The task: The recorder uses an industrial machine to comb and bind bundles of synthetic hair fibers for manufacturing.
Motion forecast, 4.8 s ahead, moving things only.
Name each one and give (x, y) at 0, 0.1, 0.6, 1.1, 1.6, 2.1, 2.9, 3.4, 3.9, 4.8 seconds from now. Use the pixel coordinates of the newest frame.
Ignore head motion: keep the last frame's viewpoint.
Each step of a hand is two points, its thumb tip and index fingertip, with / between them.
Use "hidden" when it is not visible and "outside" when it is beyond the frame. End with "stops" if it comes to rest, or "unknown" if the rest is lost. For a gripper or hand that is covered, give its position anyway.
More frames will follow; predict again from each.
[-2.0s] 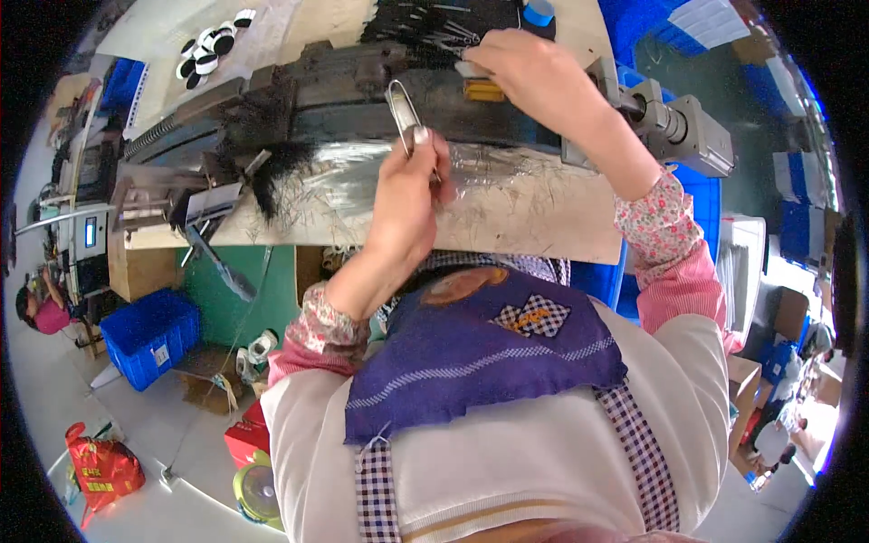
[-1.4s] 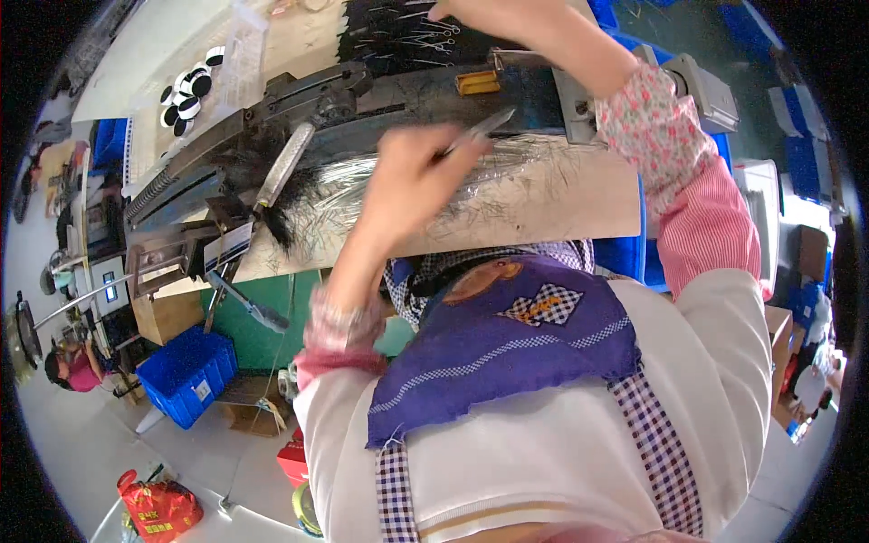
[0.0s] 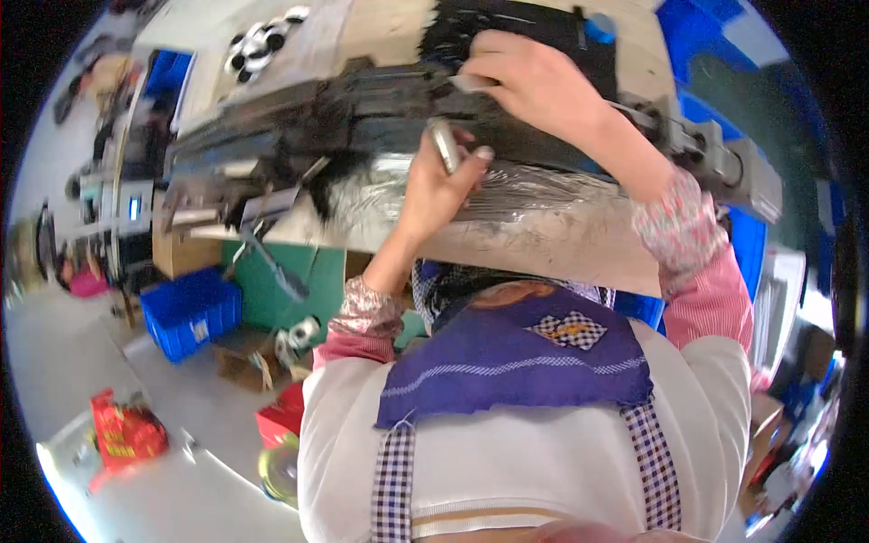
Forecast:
small yellow bristle tray: hidden hidden (554, 157) (642, 127) (503, 83) (488, 87) (483, 83) (474, 80) (501, 123) (508, 138)
small gray metal comb plate: (468, 83) (504, 134) (511, 107) (517, 80) (523, 54) (532, 36) (496, 76) (488, 71) (548, 141) (601, 224)
looped metal brush wire: (468, 90) (500, 88) stops
tuft of black bristles: hidden hidden (316, 181) (514, 89) (485, 77) stops
left hand: (475, 159)/(466, 157) (418, 167)/(429, 184) (323, 182)/(342, 186) (519, 92)/(533, 111) (486, 80)/(508, 100) (417, 81)/(502, 72) (422, 85)/(494, 76) (407, 87)/(467, 103) (474, 127)/(495, 120) (283, 213)/(286, 222)
right hand: (485, 92)/(470, 72) (523, 123)/(490, 101) (573, 151)/(579, 140) (652, 114)/(651, 105) (512, 76)/(498, 72) (542, 60)/(523, 34) (522, 74)/(511, 64) (521, 96)/(505, 66) (532, 208)/(534, 182) (588, 225)/(595, 215)

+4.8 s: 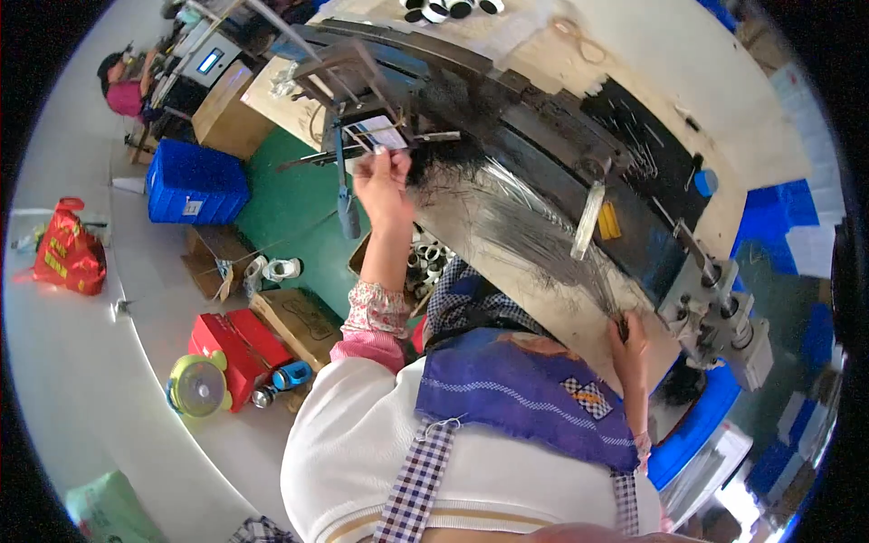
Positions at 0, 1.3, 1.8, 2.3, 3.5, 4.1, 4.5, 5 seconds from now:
small yellow bristle tray: (608, 220) (608, 220) (608, 220) (608, 220) (608, 220) (618, 208) (642, 297) (670, 277)
small gray metal comb plate: (622, 327) (700, 285) (659, 202) (661, 177) (610, 166) hidden hidden hidden
silver clamp lever: (588, 220) (588, 220) (589, 197) (551, 151) (563, 150) (589, 204) stops
looped metal brush wire: (638, 183) (638, 183) (638, 183) (656, 167) hidden hidden hidden hidden
looped metal brush wire: (602, 289) (663, 272) (619, 201) (597, 238) (627, 164) (659, 191) stops
tuft of black bristles: (635, 173) (635, 173) (635, 173) (642, 154) hidden hidden hidden hidden
tuft of black bristles: hidden hidden hidden hidden hidden (425, 126) (540, 149) (648, 192)
left hand: (380, 147)/(375, 156) (583, 261)/(595, 198) (604, 230)/(605, 243) (554, 220)/(567, 220) (554, 108)/(601, 153) (426, 127)/(447, 147) (541, 153)/(547, 171) (649, 195)/(645, 215)
right hand: (612, 323)/(621, 318) (674, 258)/(683, 251) (663, 207)/(665, 193) (667, 189)/(669, 179) (622, 176)/(622, 168) (623, 207)/(632, 203) (649, 285)/(662, 291) (685, 271)/(688, 267)

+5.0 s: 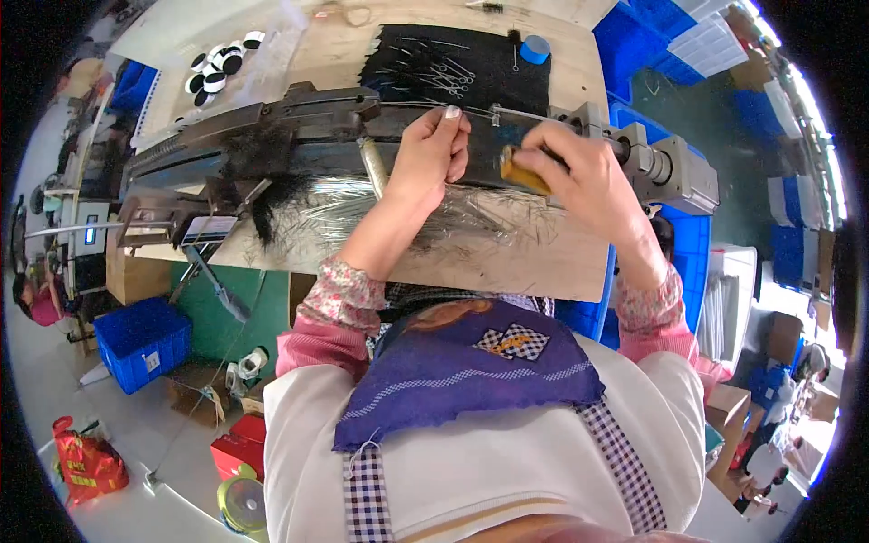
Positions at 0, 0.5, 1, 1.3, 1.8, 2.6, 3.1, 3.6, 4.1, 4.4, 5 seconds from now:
small yellow bristle tray: (524, 170) (418, 112) (437, 108) (420, 107) (414, 108) (411, 109) (406, 104) (453, 135) (469, 145) stops
small gray metal comb plate: hidden hidden (454, 72) (450, 74) (413, 97) (405, 103) (468, 184) (509, 245) (585, 209) (642, 183) (548, 153)
blue-gray dispenser handle: (231, 304) (231, 304) (231, 304) (231, 304) (231, 304) (231, 304) (231, 304) (231, 304) (206, 308) (216, 297) (231, 303)
looped metal brush wire: hidden hidden hidden hidden hidden hidden hidden (486, 217) (538, 217) (558, 214) (415, 194)
tuft of black bristles: (452, 107) (423, 104) (427, 108) (427, 108) (412, 111) (405, 112) (412, 109) stops
left hand: (456, 109)/(466, 130) (427, 108)/(443, 123) (399, 95)/(467, 94) (354, 108)/(438, 99) (351, 114)/(423, 100) (348, 108)/(416, 97) (346, 108)/(410, 104) (434, 133)/(448, 130) (215, 294)/(175, 291) (236, 292)/(197, 299) (413, 206)/(425, 211)
right hand: (529, 155)/(532, 148) (437, 103)/(422, 96) (439, 95)/(435, 97) (478, 88)/(449, 60) (435, 95)/(426, 88) (429, 102)/(419, 95) (441, 127)/(446, 114) (512, 250)/(511, 235) (569, 207)/(571, 197) (615, 171)/(607, 168) (516, 110)/(504, 94)

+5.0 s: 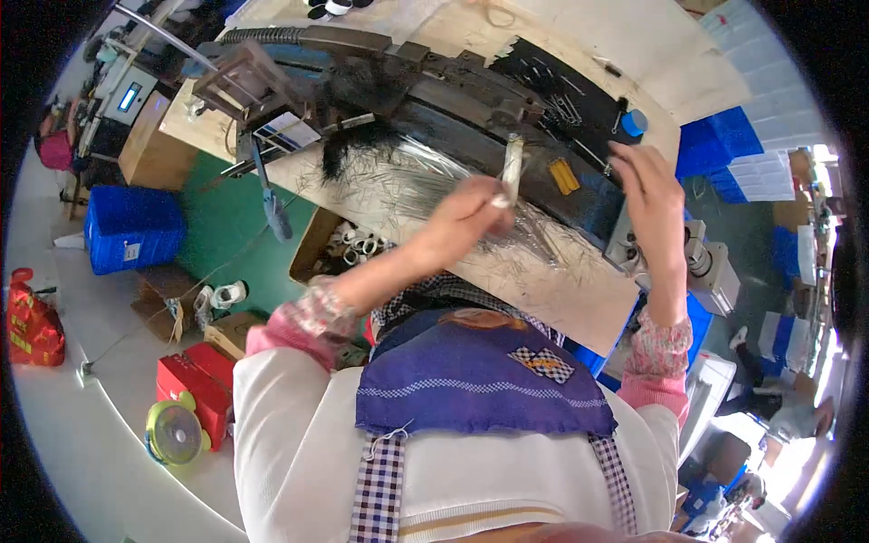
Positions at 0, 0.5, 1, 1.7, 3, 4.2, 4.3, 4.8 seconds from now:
small yellow bristle tray: (563, 175) (563, 175) (563, 175) (563, 175) (563, 175) (554, 124) (553, 127) (546, 118)
small gray metal comb plate: (628, 208) (566, 166) (599, 159) (535, 108) hidden (578, 105) (575, 109) (562, 102)
silver clamp lever: (512, 168) (424, 114) (511, 154) stops
looped metal brush wire: (577, 141) (577, 141) (610, 149) hidden hidden hidden hidden hidden
looped metal brush wire: (505, 194) (360, 88) (582, 162) (532, 107) (562, 129) stops
tuft of black bristles: hidden hidden hidden hidden (402, 126) (537, 118) (541, 126) (541, 126)
left hand: (505, 203)/(508, 212) (359, 124)/(378, 123) (577, 170)/(565, 167) (484, 193)/(480, 184) (415, 125)/(429, 142) (539, 117)/(566, 140) (534, 113)/(574, 131) (488, 104)/(551, 122)
right hand: (622, 163)/(617, 146) (582, 170)/(580, 158) (596, 165)/(600, 149) (526, 106)/(528, 96) (551, 181)/(569, 176) (564, 113)/(550, 103) (560, 120)/(544, 110) (581, 113)/(573, 97)

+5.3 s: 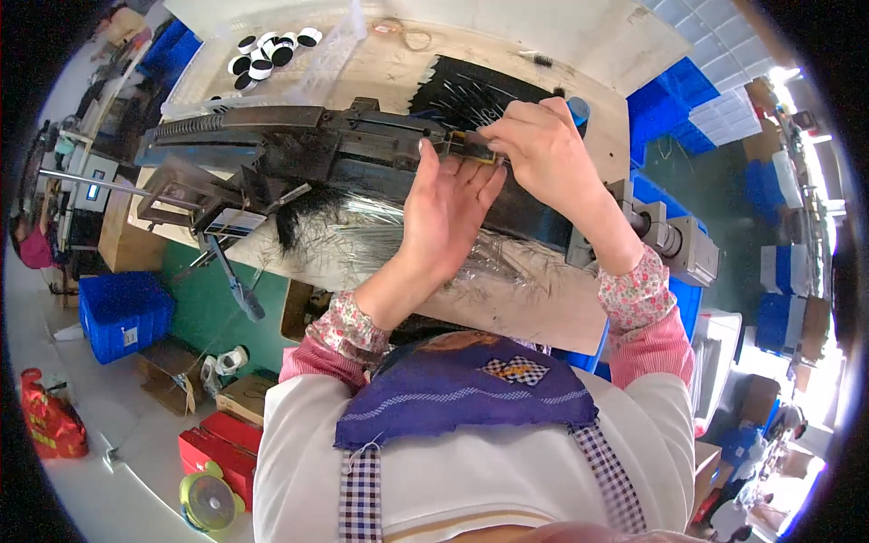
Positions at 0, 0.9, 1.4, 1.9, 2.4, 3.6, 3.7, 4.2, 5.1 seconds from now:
small yellow bristle tray: (474, 148) (473, 149) (474, 146) (465, 142) (496, 173) (515, 196) stops
small gray metal comb plate: (478, 140) (482, 141) (475, 134) (480, 136) hidden (580, 191) (566, 193) (521, 201) (480, 143)
silver clamp lever: (441, 207) (441, 207) (441, 207) (441, 207) (441, 207) (441, 207) (441, 207) (353, 183) (341, 183)
looped metal brush wire: hidden hidden hidden hidden (501, 246) (419, 189) (428, 206) (281, 181) (467, 144)
tuft of black bristles: (472, 149) (472, 150) (472, 148) (489, 160) (489, 160) (489, 160) (489, 160) (489, 160) hidden
left hand: (423, 139)/(488, 141) (411, 139)/(478, 141) (416, 138)/(480, 143) (408, 136)/(463, 154) (470, 171)/(489, 173) (433, 246)/(441, 248) (427, 227)/(438, 237) (297, 210)/(313, 202) (429, 206)/(431, 197)
right hand: (500, 143)/(493, 138) (503, 148)/(496, 139) (495, 137)/(489, 128) (494, 151)/(496, 137) (524, 266)/(527, 249) (547, 184)/(543, 169) (552, 169)/(545, 154) (531, 198)/(529, 184) (467, 150)/(462, 136)

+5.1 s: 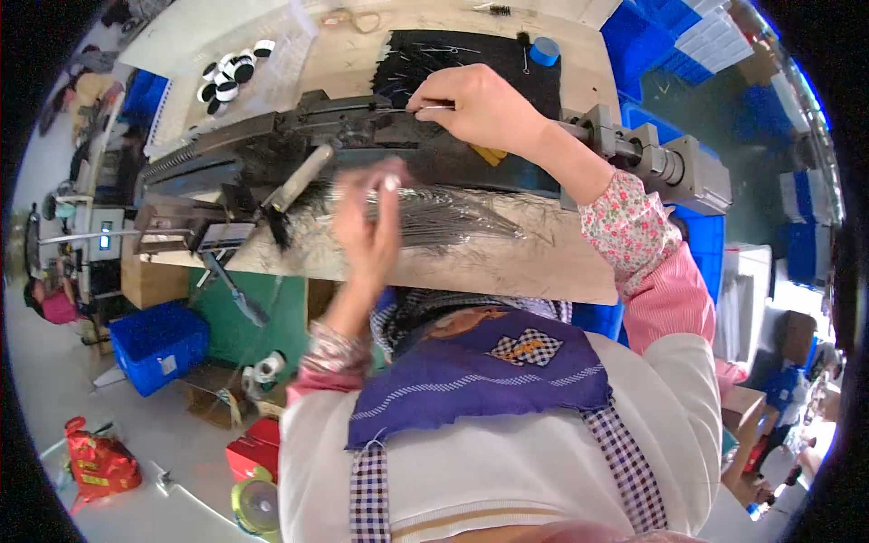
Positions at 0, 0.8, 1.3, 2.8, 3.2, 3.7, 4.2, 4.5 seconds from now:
small yellow bristle tray: (489, 153) (495, 163) (499, 168) (429, 110) (427, 113) (425, 108) (412, 109) (429, 124)
small gray metal comb plate: (434, 105) (436, 134) hidden (475, 49) (439, 102) (433, 101) (425, 99) (456, 108)
silver clamp lever: (301, 178) (404, 181) (413, 179) hidden hidden hidden hidden hidden
tuft of black bristles: hidden hidden (267, 211) (431, 114) (435, 120) (430, 112) (414, 109) (414, 109)
left hand: (393, 179)/(394, 169) (407, 187)/(405, 196) (269, 214)/(284, 214) (376, 108)/(454, 99) (373, 128)/(441, 106) (371, 113)/(438, 100) (355, 113)/(421, 107) (385, 113)/(424, 107)
right hand: (422, 115)/(415, 102) (439, 125)/(429, 111) (496, 156)/(513, 151) (486, 65)/(469, 39) (462, 99)/(450, 88) (454, 101)/(447, 94) (450, 122)/(448, 104) (478, 132)/(469, 105)

